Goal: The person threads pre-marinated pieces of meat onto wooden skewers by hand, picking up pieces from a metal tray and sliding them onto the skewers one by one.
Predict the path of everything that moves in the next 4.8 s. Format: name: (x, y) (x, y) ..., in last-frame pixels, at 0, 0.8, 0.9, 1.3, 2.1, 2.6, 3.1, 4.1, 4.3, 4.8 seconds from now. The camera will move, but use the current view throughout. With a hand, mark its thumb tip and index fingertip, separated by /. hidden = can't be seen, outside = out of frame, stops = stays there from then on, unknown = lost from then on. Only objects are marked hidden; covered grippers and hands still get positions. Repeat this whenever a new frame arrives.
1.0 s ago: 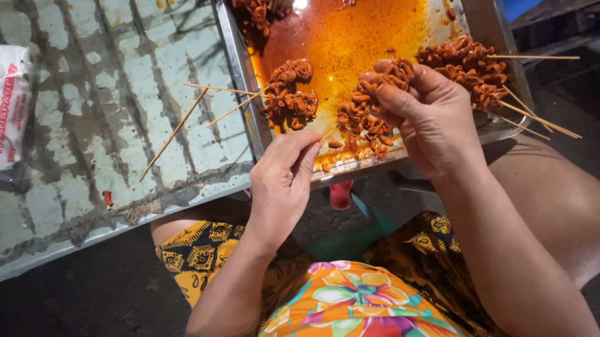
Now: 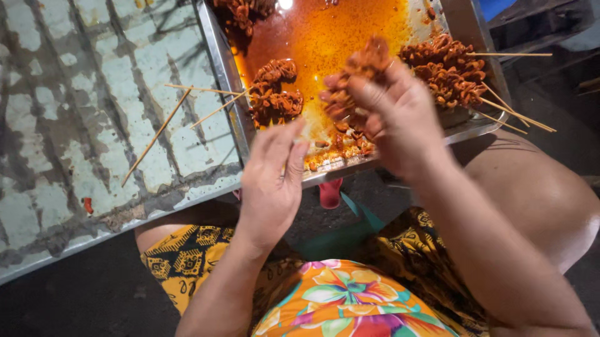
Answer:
wooden skewer of marinated meat: (356, 82) (432, 59) (431, 58) (432, 58) (424, 61) hidden hidden hidden hidden hidden
wooden skewer of marinated meat: (274, 74) (274, 74) (274, 74) (271, 80) (267, 87) (325, 81) (359, 109) (356, 107) (349, 112) (344, 115)
left hand: (302, 146)/(298, 125) (241, 130)/(238, 112) (243, 126)/(242, 106) (243, 120)/(248, 98) (235, 116)/(236, 107) (270, 127)/(269, 120) (308, 155)/(310, 136) (312, 153)/(309, 141) stops
right hand: (360, 81)/(354, 64) (453, 84)/(455, 58) (447, 86)/(457, 56) (439, 89)/(453, 53) (428, 94)/(440, 64) (374, 98)/(364, 88) (355, 117)/(350, 105) (388, 87)/(365, 81) (378, 89)/(363, 81) (369, 92)/(354, 90)

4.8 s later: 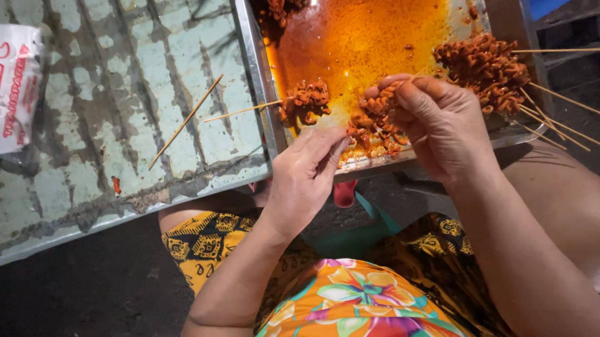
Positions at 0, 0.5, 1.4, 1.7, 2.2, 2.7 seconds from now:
wooden skewer of marinated meat: (378, 108) (370, 83) (372, 85) (370, 86) (384, 92) (385, 94)
left hand: (345, 145)/(342, 131) (337, 132)/(339, 128) (338, 133)/(341, 128) (339, 135)/(338, 128) (343, 142)/(341, 128) (344, 142)/(342, 128)
right hand: (407, 85)/(392, 82) (370, 125)/(363, 105) (369, 125)/(359, 116) (363, 133)/(356, 115) (372, 138)/(359, 125) (368, 129)/(360, 116)

